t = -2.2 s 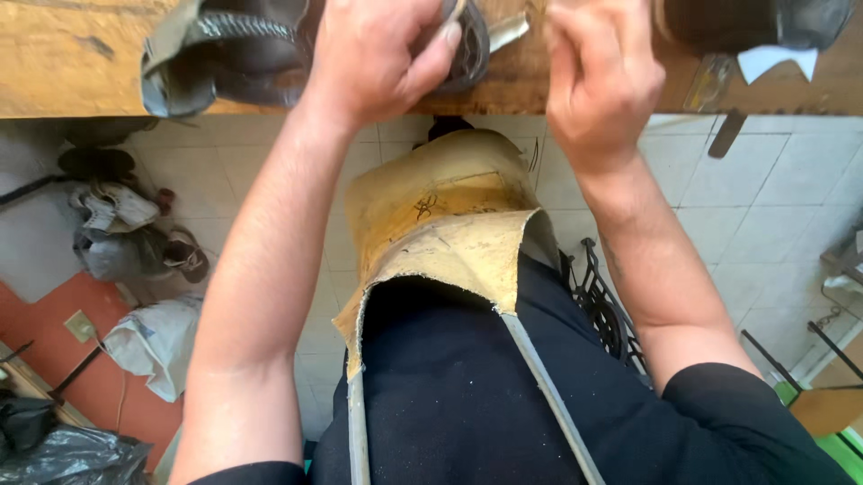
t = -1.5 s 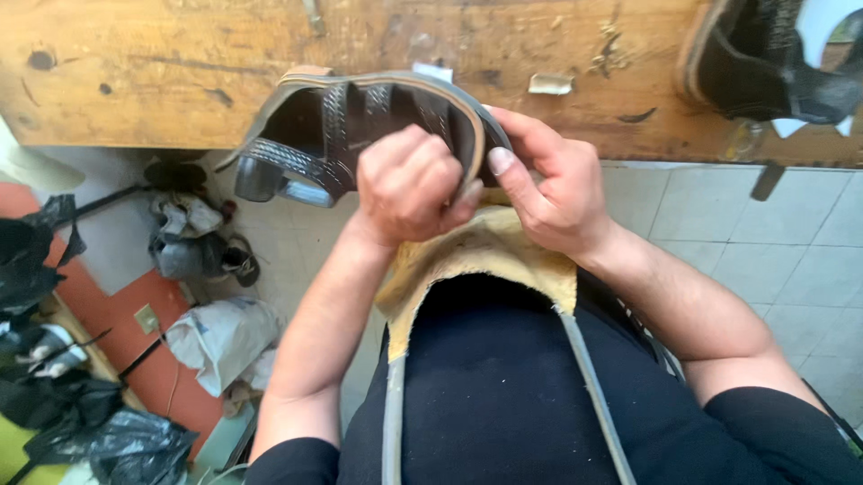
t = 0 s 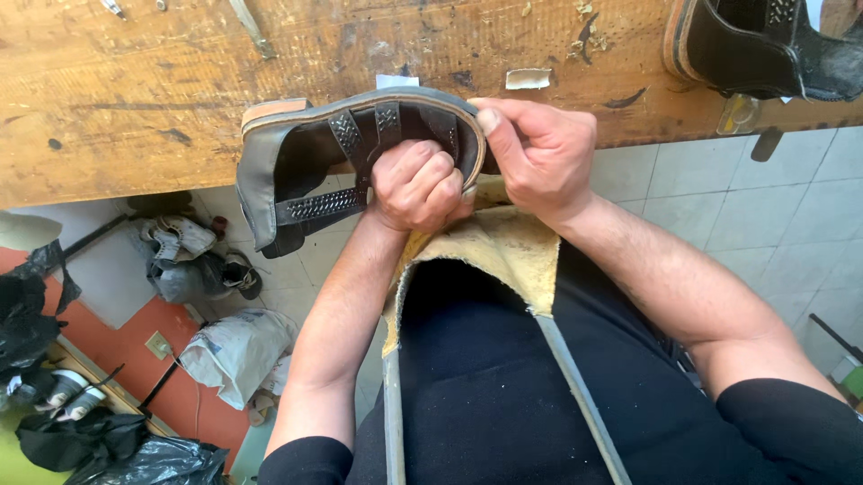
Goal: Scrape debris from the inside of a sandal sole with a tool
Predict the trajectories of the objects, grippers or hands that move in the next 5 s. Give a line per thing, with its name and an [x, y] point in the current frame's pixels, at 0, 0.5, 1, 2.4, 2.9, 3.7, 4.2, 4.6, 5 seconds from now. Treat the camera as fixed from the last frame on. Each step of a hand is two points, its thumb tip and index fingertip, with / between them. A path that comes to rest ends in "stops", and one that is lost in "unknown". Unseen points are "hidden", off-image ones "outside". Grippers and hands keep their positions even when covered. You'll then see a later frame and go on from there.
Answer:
black strappy sandal with loose sole: [353, 155] [356, 152] [354, 150] [354, 153] [371, 193] [378, 208] [445, 168] [399, 320] [409, 295]
left hand: [473, 212]/[454, 180] [467, 183]/[451, 182] [472, 183]/[454, 176] [501, 199]/[460, 172] [476, 265]/[454, 192] [456, 254]/[449, 215] [441, 254]/[407, 214] [352, 308]/[357, 276] [398, 237]/[348, 181]
right hand: [487, 106]/[471, 112] [502, 123]/[497, 106] [488, 110]/[485, 109] [501, 145]/[490, 111] [526, 184]/[510, 140] [490, 276]/[541, 153] [455, 209]/[542, 77] [440, 254]/[383, 142] [445, 242]/[376, 158]

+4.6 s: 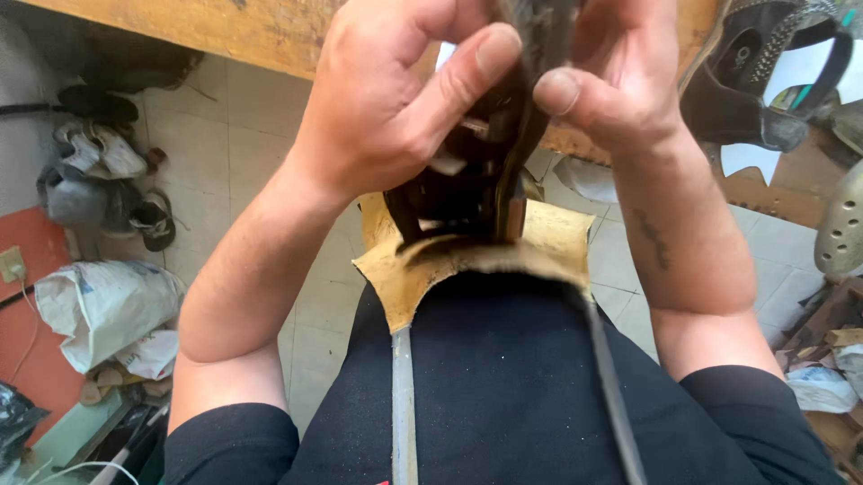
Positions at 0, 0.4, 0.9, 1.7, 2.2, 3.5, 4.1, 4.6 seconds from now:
black strappy sandal with loose sole: [479, 141] [463, 160] [477, 164] [476, 153] [428, 131] [444, 86] [465, 84] [467, 92]
small piece of sandpaper: [563, 78] [563, 78] [563, 78] [563, 78] [563, 78] [470, 49] [473, 85] [470, 66]
left hand: [507, 48]/[470, 77] [495, 80]/[463, 26] [502, 100]/[492, 65] [505, 68]/[471, 25] [413, 42]/[381, 11] [459, 51]/outside stops
right hand: [542, 88]/outside [531, 101]/[481, 30] [539, 120]/[499, 47] [538, 94]/[512, 82] [571, 117]/[572, 119] [479, 45]/[487, 52] [482, 74]/[490, 82] [481, 60]/[489, 69]

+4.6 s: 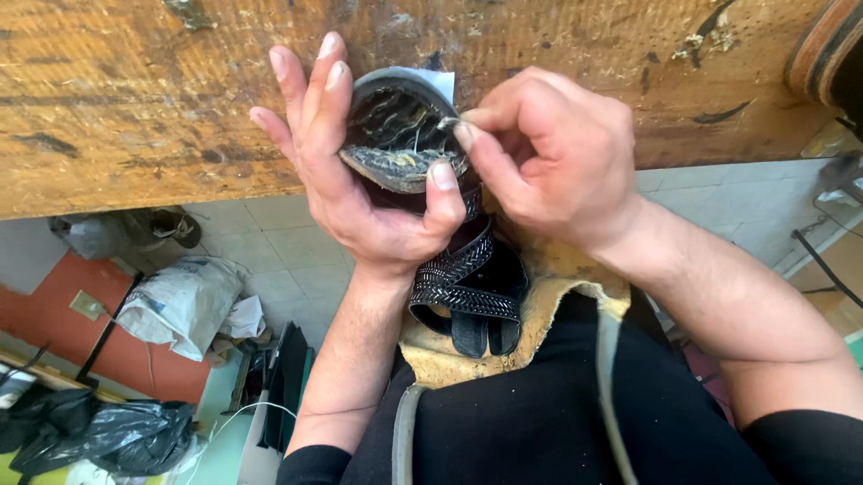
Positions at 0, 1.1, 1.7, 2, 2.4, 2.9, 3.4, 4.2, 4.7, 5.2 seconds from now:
black strappy sandal with loose sole: [465, 236] [452, 241] [437, 247] [430, 249] [427, 247] [429, 247] [452, 241] [395, 202] [387, 195] [392, 194]
small piece of sandpaper: [449, 124] [459, 143] [430, 81] [445, 113] [438, 83] [466, 60] [492, 105] [448, 114] [431, 92] [440, 91]
left hand: [437, 160]/[337, 76] [439, 163]/[336, 78] [438, 171]/[347, 77] [432, 160]/[350, 76] [433, 161]/[347, 73] [434, 161]/[349, 73] [444, 159]/[344, 76] [428, 164]/[343, 74] [416, 157]/[345, 74] [420, 155]/[349, 73]
right hand: [466, 128]/[483, 136] [467, 140]/[491, 149] [440, 98]/[475, 98] [450, 109]/[480, 115] [445, 94]/[479, 96] [477, 56]/[502, 49] [488, 111]/[500, 98] [456, 115]/[475, 120] [437, 93]/[460, 104] [444, 93]/[465, 108]

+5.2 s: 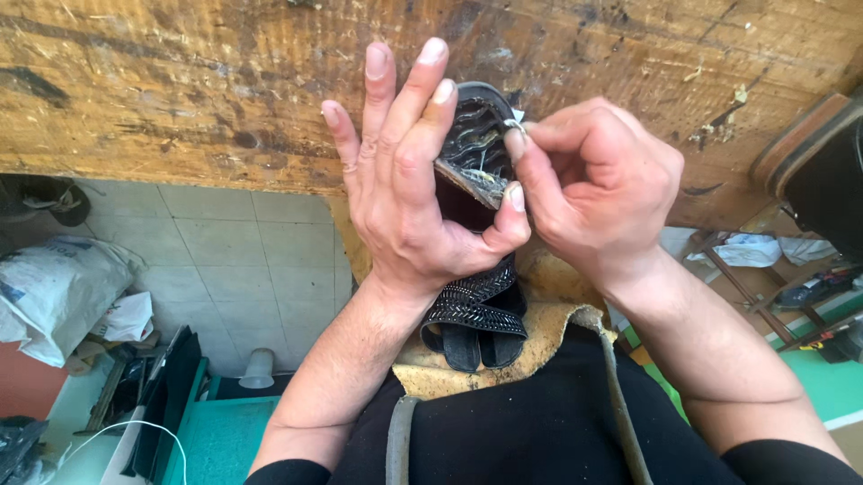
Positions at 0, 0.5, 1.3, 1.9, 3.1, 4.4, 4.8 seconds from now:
small piece of sandpaper: [514, 125] [517, 138] [516, 136] [523, 90] [517, 164] [510, 125] [508, 128]
right hand: [515, 128]/[533, 146] [515, 135]/[535, 150] [516, 134]/[539, 155] [535, 89]/[557, 108] [517, 159]/[539, 174] [518, 130]/[542, 155] [518, 135]/[543, 158]

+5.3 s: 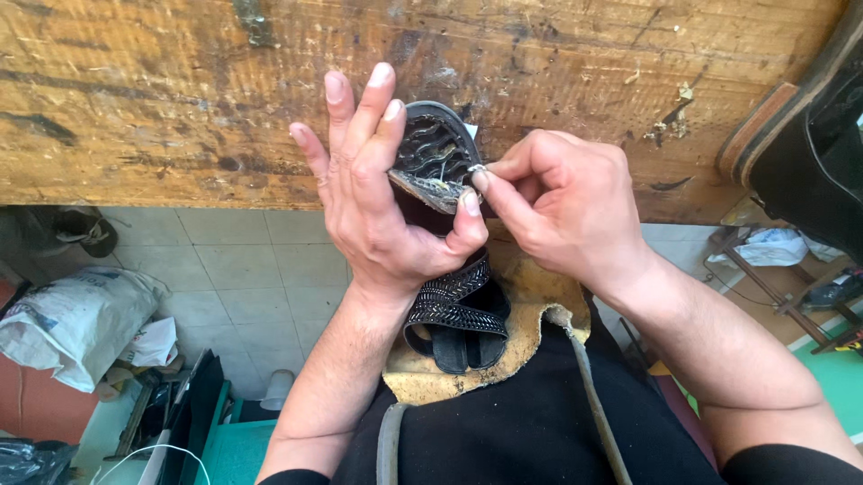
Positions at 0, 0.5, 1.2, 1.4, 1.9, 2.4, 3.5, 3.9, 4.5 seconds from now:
black strappy sandal with loose sole: [431, 221] [431, 221] [437, 221] [437, 226] [438, 226] [437, 230] [435, 238] [440, 230] [443, 236]
small piece of sandpaper: [476, 168] [463, 147] [472, 162] [460, 132] [473, 169] [467, 134] hidden hidden [567, 87]
left hand: [470, 199]/[396, 111] [467, 201]/[396, 112] [467, 195]/[396, 111] [470, 205]/[395, 111] [469, 196]/[398, 111] [471, 197]/[399, 114] [467, 205]/[399, 129] stops
right hand: [476, 166]/[498, 180] [470, 149]/[496, 165] [478, 164]/[495, 177] [469, 144]/[494, 163] [476, 166]/[500, 179] [479, 135]/[503, 153] [480, 186]/[508, 180] [456, 154]/[480, 144] [511, 194]/[535, 174]

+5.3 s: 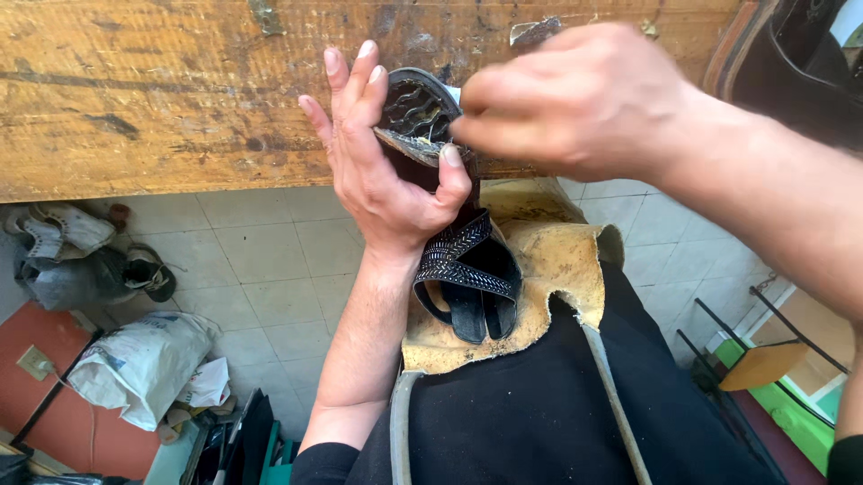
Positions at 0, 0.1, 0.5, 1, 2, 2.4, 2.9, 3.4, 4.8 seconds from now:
black strappy sandal with loose sole: [431, 178] [429, 177] [428, 179] [429, 177] [461, 218] [455, 236] [443, 240] [447, 240] [452, 233]
right hand: [485, 113]/[468, 123] [469, 124]/[473, 130] [459, 118]/[477, 112] [476, 129]/[500, 123] [462, 140]/[491, 126] [479, 134]/[460, 151] [484, 129]/[471, 128] [489, 119]/[475, 103] [465, 128]/[490, 139]

